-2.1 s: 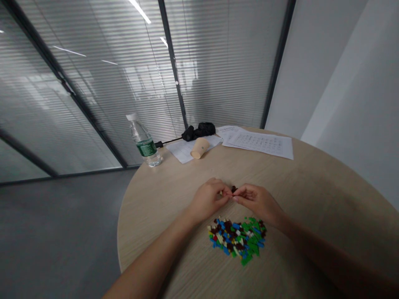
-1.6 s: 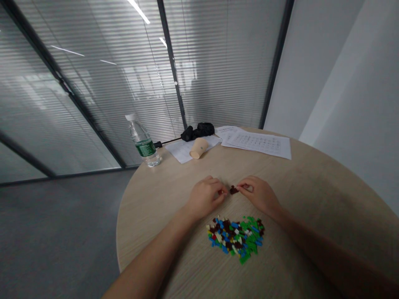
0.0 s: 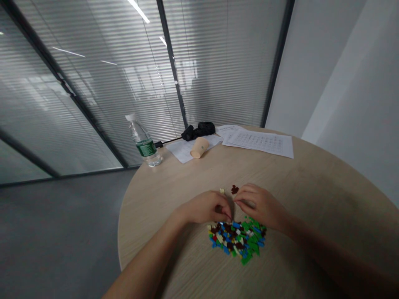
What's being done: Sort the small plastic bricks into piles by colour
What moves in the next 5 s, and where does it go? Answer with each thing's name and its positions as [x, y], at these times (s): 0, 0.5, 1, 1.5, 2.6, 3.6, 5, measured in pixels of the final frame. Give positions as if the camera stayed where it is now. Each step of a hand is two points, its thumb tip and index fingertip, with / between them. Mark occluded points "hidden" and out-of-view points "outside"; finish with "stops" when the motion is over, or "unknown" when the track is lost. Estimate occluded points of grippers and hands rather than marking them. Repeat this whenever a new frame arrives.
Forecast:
small brown brick: [231, 221] [234, 196] [240, 186] [238, 186] hidden hidden hidden
small cream brick: hidden hidden hidden hidden [227, 222] [227, 222] [222, 190]
left hand: [229, 222]/[231, 225] [234, 195]/[233, 200] [222, 187]/[223, 187] [221, 187]/[223, 188] [222, 188]/[222, 191] [222, 220]/[226, 223] [220, 189]/[221, 192]
right hand: [239, 202]/[235, 205] [236, 198]/[235, 198] [243, 188]/[240, 188] [242, 185]/[238, 186] [234, 192]/[228, 191] [237, 200]/[233, 204] [237, 210]/[235, 214]

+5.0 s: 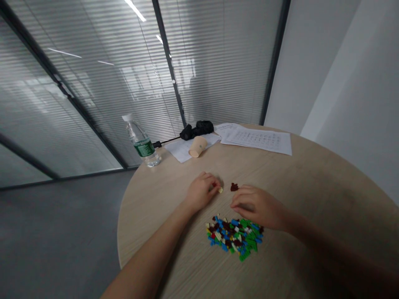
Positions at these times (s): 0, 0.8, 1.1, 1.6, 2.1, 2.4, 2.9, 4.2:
small green brick: hidden hidden [239, 221] [239, 206] [234, 198] [214, 185] [203, 191] [204, 191]
left hand: [218, 187]/[219, 190] [216, 184]/[218, 187] [217, 185]/[219, 188] [226, 191]/[226, 195] [231, 201]/[231, 205] [210, 189]/[211, 190] [198, 192]/[200, 193] [208, 195]/[210, 193]
right hand: [235, 208]/[233, 212] [248, 216]/[243, 217] [242, 221]/[238, 222] [239, 206]/[240, 209] [238, 199]/[231, 198] [242, 193]/[234, 194] [244, 190]/[238, 192] [243, 193]/[237, 195]

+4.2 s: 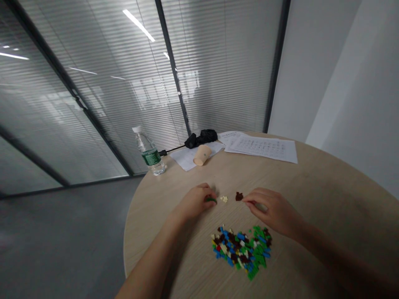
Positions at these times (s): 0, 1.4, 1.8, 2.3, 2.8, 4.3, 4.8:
small green brick: hidden [255, 229] [254, 227] [253, 223] [246, 210] [239, 211] [221, 201]
left hand: [213, 204]/[216, 202] [211, 201]/[214, 202] [212, 200]/[213, 201] [212, 200]/[214, 201] [228, 202]/[229, 205] [240, 211]/[239, 216] [220, 202]/[221, 205]
right hand: [248, 202]/[243, 204] [258, 225]/[257, 228] [259, 225]/[257, 228] [260, 223]/[256, 225] [252, 211]/[248, 213] [242, 213]/[241, 214] [242, 212]/[242, 213]

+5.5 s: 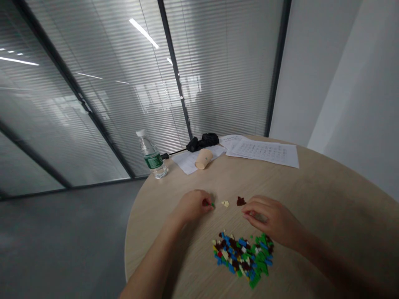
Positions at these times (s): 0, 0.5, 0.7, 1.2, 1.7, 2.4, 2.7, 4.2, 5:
small blue brick: hidden hidden hidden [242, 242] [244, 243] [245, 218] [245, 216] [261, 202] [257, 201]
left hand: [210, 208]/[209, 208] [213, 207]/[212, 199] [213, 209]/[214, 206] [215, 206]/[216, 204] [217, 205]/[217, 204] [213, 207]/[216, 206] [213, 208]/[216, 207] [218, 206]/[218, 205] [219, 207]/[220, 206]
right hand: [247, 214]/[245, 216] [253, 218]/[253, 223] [250, 231]/[250, 234] [247, 244]/[238, 245] [249, 245]/[248, 243] [247, 218]/[243, 220] [248, 218]/[243, 219] [266, 203]/[260, 201] [259, 202]/[253, 201]

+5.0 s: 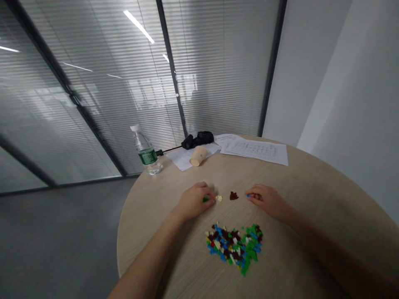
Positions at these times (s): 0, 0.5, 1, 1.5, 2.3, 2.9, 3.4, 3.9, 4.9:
small blue brick: [219, 230] [219, 230] [218, 229] [218, 226] [219, 213] [239, 195] [252, 193] [249, 193] [252, 194]
left hand: [212, 202]/[213, 201] [212, 229]/[218, 230] [213, 231]/[218, 231] [214, 225]/[218, 229] [217, 210]/[219, 216] [227, 201]/[229, 200] [210, 190]/[214, 191] stops
right hand: [250, 197]/[244, 197] [252, 194]/[246, 191] [252, 196]/[246, 195] [252, 197]/[244, 196] [247, 194]/[243, 194] [243, 198]/[239, 196] [255, 197]/[250, 197] [254, 196]/[248, 191] [256, 195]/[253, 196]

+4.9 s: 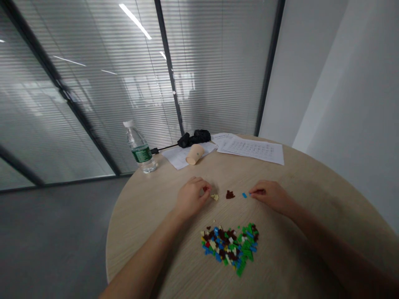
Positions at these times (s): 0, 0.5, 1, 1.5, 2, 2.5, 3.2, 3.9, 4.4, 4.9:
small green brick: hidden hidden hidden hidden hidden [236, 228] [237, 224] [230, 205] [202, 195] [202, 197]
left hand: [208, 190]/[211, 192] [208, 191]/[211, 192] [210, 193]/[213, 196] [209, 192]/[211, 195] [218, 213]/[221, 214] [219, 208]/[221, 208] [204, 199]/[207, 197] [231, 206]/[230, 206] [199, 196]/[199, 198] [197, 198]/[198, 199]
right hand: [252, 195]/[249, 196] [249, 195]/[242, 189] [245, 194]/[240, 194] [246, 194]/[238, 195] [239, 205]/[239, 207] [235, 226]/[238, 228] [239, 222]/[239, 225] [229, 205]/[228, 211] [236, 200]/[232, 200] [235, 203]/[230, 203]

